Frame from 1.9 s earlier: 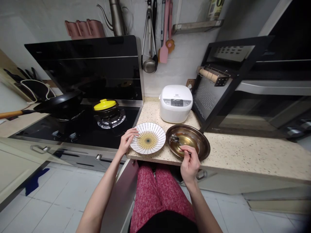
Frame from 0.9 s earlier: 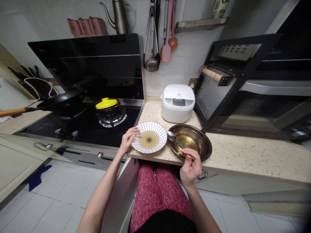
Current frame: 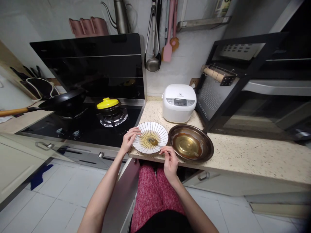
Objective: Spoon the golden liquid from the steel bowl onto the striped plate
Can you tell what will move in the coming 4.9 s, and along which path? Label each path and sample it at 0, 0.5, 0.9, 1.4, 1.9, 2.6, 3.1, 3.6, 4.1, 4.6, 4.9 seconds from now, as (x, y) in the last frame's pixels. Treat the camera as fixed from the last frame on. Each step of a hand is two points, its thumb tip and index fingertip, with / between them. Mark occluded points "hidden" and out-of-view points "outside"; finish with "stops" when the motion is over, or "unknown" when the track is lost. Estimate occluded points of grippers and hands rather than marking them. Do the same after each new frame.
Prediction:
metal spoon: (159, 146) (159, 144) (163, 144) (175, 143) (184, 148) (184, 149) (166, 146) (160, 146) (159, 146) (160, 144) (165, 143)
right hand: (166, 151)/(161, 152) (169, 152)/(164, 155) (175, 152)/(169, 154) (188, 153)/(182, 154) (193, 154)/(188, 155) (185, 157)/(179, 154) (177, 155)/(170, 157) (167, 152)/(162, 154) (166, 151)/(161, 153) (171, 152)/(165, 154) (178, 153)/(172, 154)

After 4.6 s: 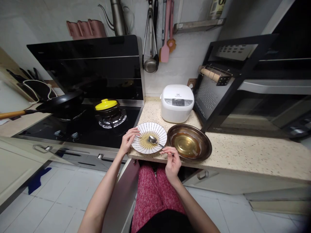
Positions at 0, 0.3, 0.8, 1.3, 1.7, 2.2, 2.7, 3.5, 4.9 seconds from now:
metal spoon: (159, 144) (164, 143) (186, 141) (183, 144) (182, 143) (165, 146) (159, 146) (158, 146) (178, 144)
right hand: (170, 152)/(164, 154) (177, 153)/(171, 154) (199, 151)/(193, 152) (186, 150)/(180, 149) (183, 151)/(177, 150) (176, 155)/(170, 156) (166, 151)/(161, 154) (165, 151)/(160, 153) (190, 153)/(185, 153)

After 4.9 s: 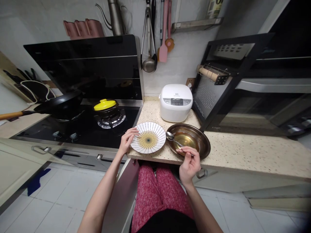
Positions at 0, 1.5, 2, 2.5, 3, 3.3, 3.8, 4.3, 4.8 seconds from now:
metal spoon: (176, 143) (168, 142) (157, 145) (156, 146) (158, 144) (161, 143) (170, 142) (183, 145) (180, 149)
right hand: (189, 152)/(184, 152) (178, 154)/(172, 154) (165, 151)/(160, 153) (164, 150)/(159, 152) (168, 151)/(162, 153) (171, 151)/(165, 153) (182, 152)/(177, 153) (193, 154)/(188, 154) (183, 156)/(177, 156)

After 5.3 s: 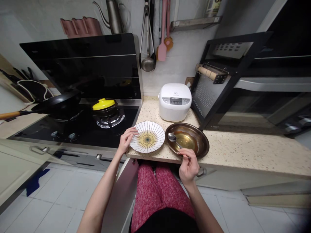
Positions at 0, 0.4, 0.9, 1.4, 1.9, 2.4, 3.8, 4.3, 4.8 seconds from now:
metal spoon: (178, 144) (162, 144) (158, 145) (156, 145) (156, 144) (158, 143) (179, 142) (180, 146) (179, 141)
right hand: (185, 155)/(179, 154) (172, 153)/(165, 155) (165, 151)/(159, 153) (164, 150)/(158, 152) (165, 149)/(159, 152) (169, 150)/(163, 152) (186, 147)/(180, 147) (184, 152)/(178, 152) (186, 152)/(180, 151)

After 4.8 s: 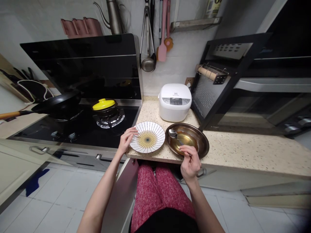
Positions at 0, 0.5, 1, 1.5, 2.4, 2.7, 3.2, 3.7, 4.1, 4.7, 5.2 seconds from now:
metal spoon: (179, 141) (159, 143) (157, 144) (156, 144) (159, 142) (164, 141) (184, 141) (179, 147) (177, 147) (167, 143) (157, 145)
right hand: (186, 152)/(180, 152) (167, 148)/(162, 151) (164, 148)/(159, 151) (164, 148)/(159, 151) (170, 149)/(164, 152) (177, 150)/(171, 152) (198, 151)/(192, 152) (187, 153)/(182, 154) (181, 157)/(174, 157) (180, 152)/(174, 153) (165, 151)/(159, 153)

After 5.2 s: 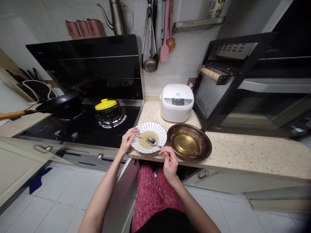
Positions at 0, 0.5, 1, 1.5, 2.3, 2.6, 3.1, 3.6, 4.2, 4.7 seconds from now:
metal spoon: (158, 146) (158, 146) (158, 146) (157, 145) (164, 143) (172, 143) (183, 144) (181, 148) (168, 143) (158, 146)
right hand: (167, 151)/(161, 154) (165, 151)/(160, 153) (165, 150)/(160, 152) (165, 151)/(160, 153) (174, 152)/(168, 153) (185, 154)/(179, 154) (194, 153)/(188, 154) (182, 158)/(175, 156) (177, 154)/(171, 154) (166, 151)/(160, 153)

